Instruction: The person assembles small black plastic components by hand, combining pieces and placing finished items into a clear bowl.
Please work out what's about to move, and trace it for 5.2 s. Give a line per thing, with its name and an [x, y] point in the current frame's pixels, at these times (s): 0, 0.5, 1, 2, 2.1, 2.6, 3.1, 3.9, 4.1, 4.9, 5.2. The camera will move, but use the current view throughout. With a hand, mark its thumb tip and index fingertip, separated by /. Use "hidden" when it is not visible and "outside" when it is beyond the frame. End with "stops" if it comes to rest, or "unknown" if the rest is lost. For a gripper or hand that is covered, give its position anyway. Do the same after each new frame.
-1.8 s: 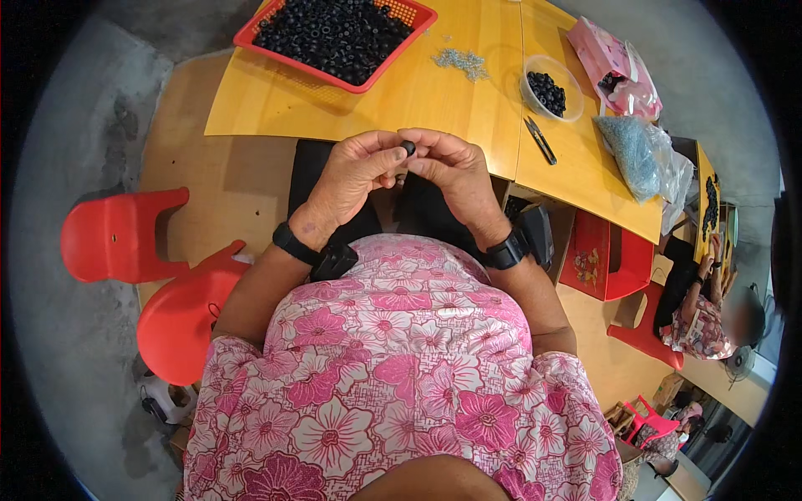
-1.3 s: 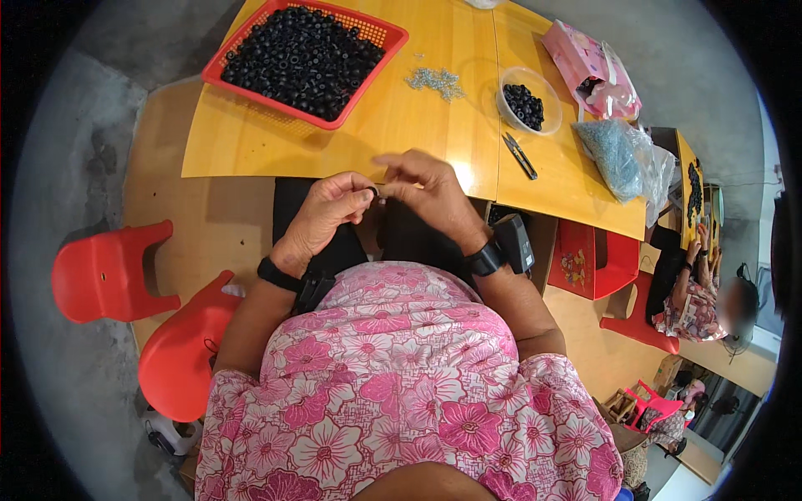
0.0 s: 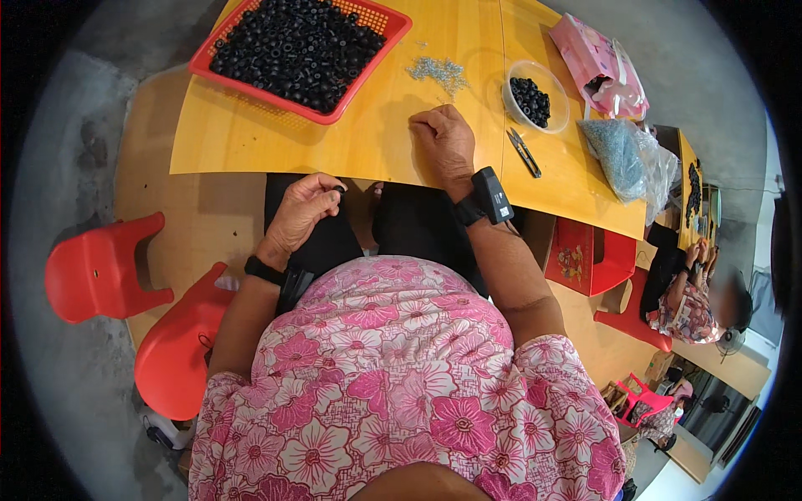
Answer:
round black plastic cap: [340, 190] [345, 182] [365, 200] [341, 189] [342, 187] [343, 191] [344, 191] [347, 189] [347, 190] [338, 184] [343, 183]
small black plastic insert: hidden hidden hidden hidden hidden hidden hidden hidden hidden [363, 99] [405, 159]
tiny silver metal spring: hidden [396, 147] [371, 199] hidden hidden hidden hidden hidden hidden hidden hidden
left hand: [335, 193]/[340, 188] [338, 185]/[347, 181] [363, 206]/[364, 199] [334, 191]/[342, 187] [336, 191]/[344, 187] [337, 196]/[346, 191] [339, 195]/[346, 193] [341, 194]/[348, 188] [341, 194]/[348, 189] [331, 189]/[336, 181] [333, 188]/[344, 181]
right hand: [416, 129]/[417, 121] [405, 150]/[405, 145] [379, 193]/[374, 177] [400, 107]/[389, 102] [391, 80]/[384, 75] [371, 61]/[362, 58] [363, 75]/[360, 71] [358, 73]/[358, 70] [358, 77]/[357, 74] [372, 104]/[364, 94] [409, 167]/[405, 144]

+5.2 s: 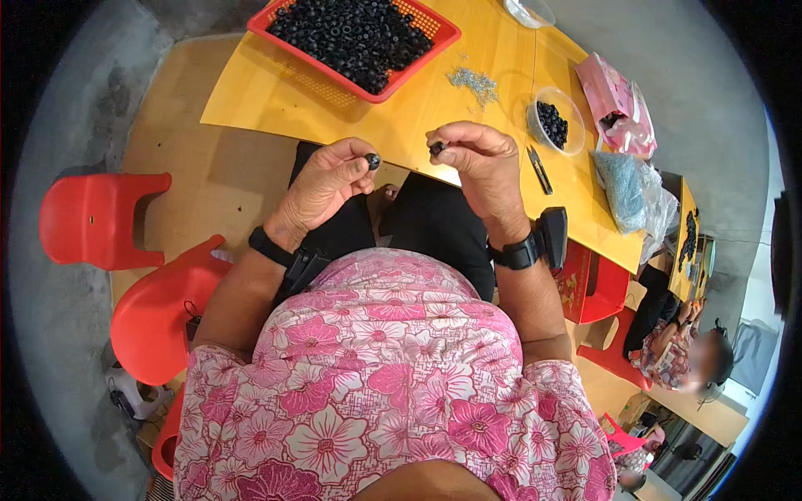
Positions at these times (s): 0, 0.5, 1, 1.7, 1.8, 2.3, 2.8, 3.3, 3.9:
round black plastic cap: [372, 160] [418, 209] [413, 204] [411, 208] [411, 207] [410, 207] [408, 205] [406, 200] [406, 199]
small black plastic insert: [436, 148] [435, 198] [426, 203] [421, 204] [421, 204] [421, 204] [416, 206] stops
left hand: [362, 163]/[373, 159] [407, 210]/[419, 206] [404, 205]/[415, 200] [400, 209]/[408, 207] [401, 209]/[406, 207] [402, 211]/[405, 210] [402, 210]/[405, 207] [396, 203]/[401, 201] [403, 204]/[403, 200]
right hand: [438, 156]/[439, 134] [437, 205]/[438, 186] [428, 210]/[432, 196] [423, 213]/[426, 198] [423, 212]/[425, 197] [422, 211]/[426, 197] [419, 214]/[421, 202] [416, 211]/[416, 199] [419, 209]/[420, 189]

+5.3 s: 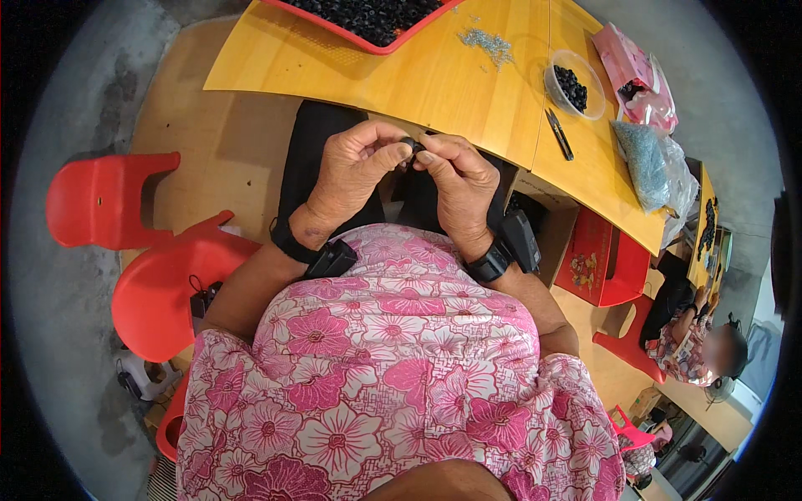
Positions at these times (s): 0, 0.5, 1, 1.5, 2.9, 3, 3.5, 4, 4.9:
right hand: [423, 157]/[424, 142] [423, 156]/[423, 141] [426, 154]/[422, 140] [424, 152]/[420, 142] [431, 148]/[408, 158] [430, 150]/[407, 160] [437, 139]/[415, 146] [433, 137]/[417, 145] [427, 146]/[420, 136]

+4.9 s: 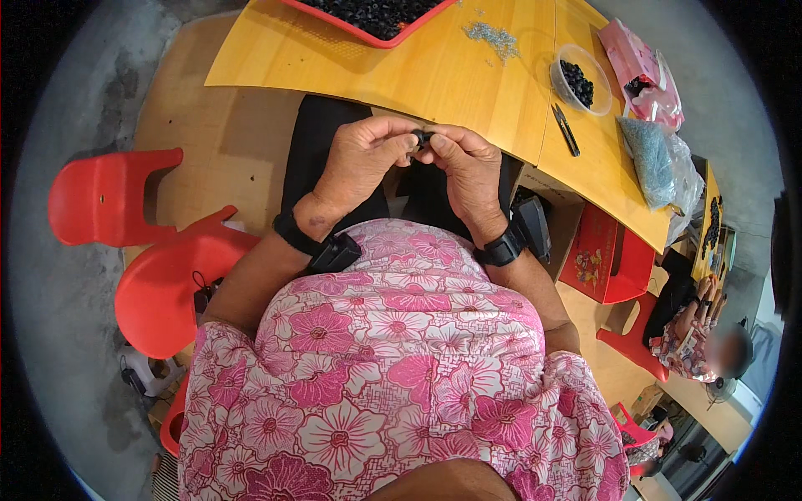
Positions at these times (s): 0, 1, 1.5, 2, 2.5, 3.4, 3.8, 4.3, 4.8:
left hand: [414, 139]/[419, 132] [409, 145]/[416, 131] [411, 141]/[419, 125] [408, 138]/[416, 121] [409, 133]/[418, 116] [436, 153]/[431, 123] [435, 155]/[434, 119] [434, 156]/[437, 123] [435, 144]/[440, 116]
right hand: [435, 139]/[428, 130] [436, 138]/[413, 144] [442, 132]/[415, 130] [443, 131]/[422, 135] [444, 127]/[423, 129] [422, 147]/[416, 138] [423, 149]/[417, 138] [420, 152]/[419, 137] [428, 143]/[424, 132]

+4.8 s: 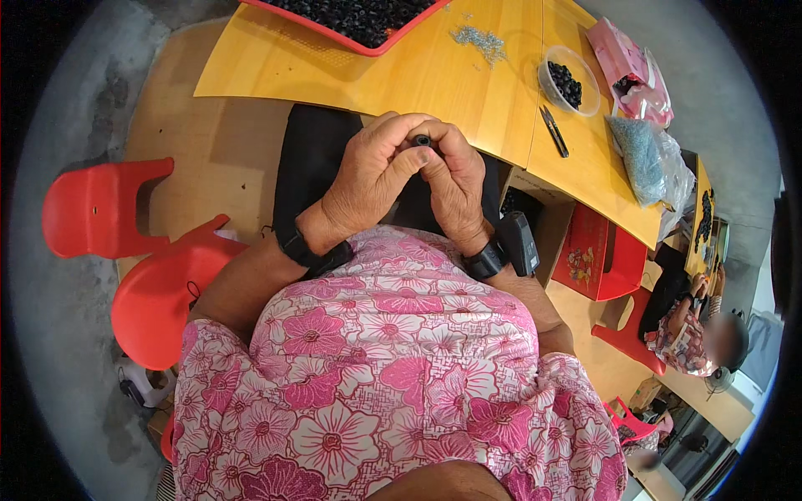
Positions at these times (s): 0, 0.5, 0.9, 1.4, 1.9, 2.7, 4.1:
round black plastic cap: [421, 142] [554, 95] [559, 62] hidden hidden hidden hidden
round black plastic cap: hidden hidden hidden hidden hidden [407, 83] [393, 116]
left hand: [428, 152]/[432, 125] [362, 139]/[379, 124] [375, 142]/[388, 125] [365, 139]/[379, 126] [368, 135]/[381, 124] [376, 96]/[391, 89] [387, 112]/[394, 117]
right hand: [421, 151]/[416, 141] [555, 99]/[548, 95] [554, 74]/[561, 67] [397, 32]/[387, 23] [389, 42]/[381, 35] [413, 96]/[414, 74] [482, 84]/[488, 76]

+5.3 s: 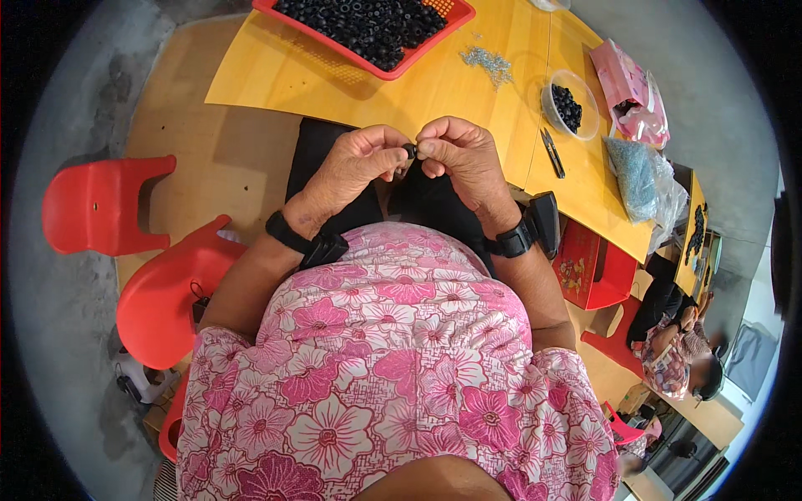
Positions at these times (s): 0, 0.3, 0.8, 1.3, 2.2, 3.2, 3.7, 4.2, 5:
round black plastic cap: [409, 150] [409, 154] [407, 148] [389, 153] [374, 149] [363, 145] [404, 145] [410, 153] [406, 152]
small black plastic insert: hidden hidden hidden hidden hidden [395, 45] [426, 146] [421, 154] [418, 153]
left hand: [406, 153]/[408, 153] [405, 158]/[408, 157] [398, 149]/[408, 151] [386, 156]/[394, 152] [367, 151]/[374, 147] [358, 150]/[364, 145] [399, 150]/[408, 141] [403, 157]/[415, 144] [402, 158]/[412, 147]
right hand: [423, 142]/[421, 139] [420, 147]/[418, 145] [426, 136]/[415, 137] [412, 129]/[405, 123] [414, 44]/[405, 35] [401, 50]/[405, 47] [427, 153]/[434, 143] [425, 158]/[423, 151] [425, 149]/[413, 141]

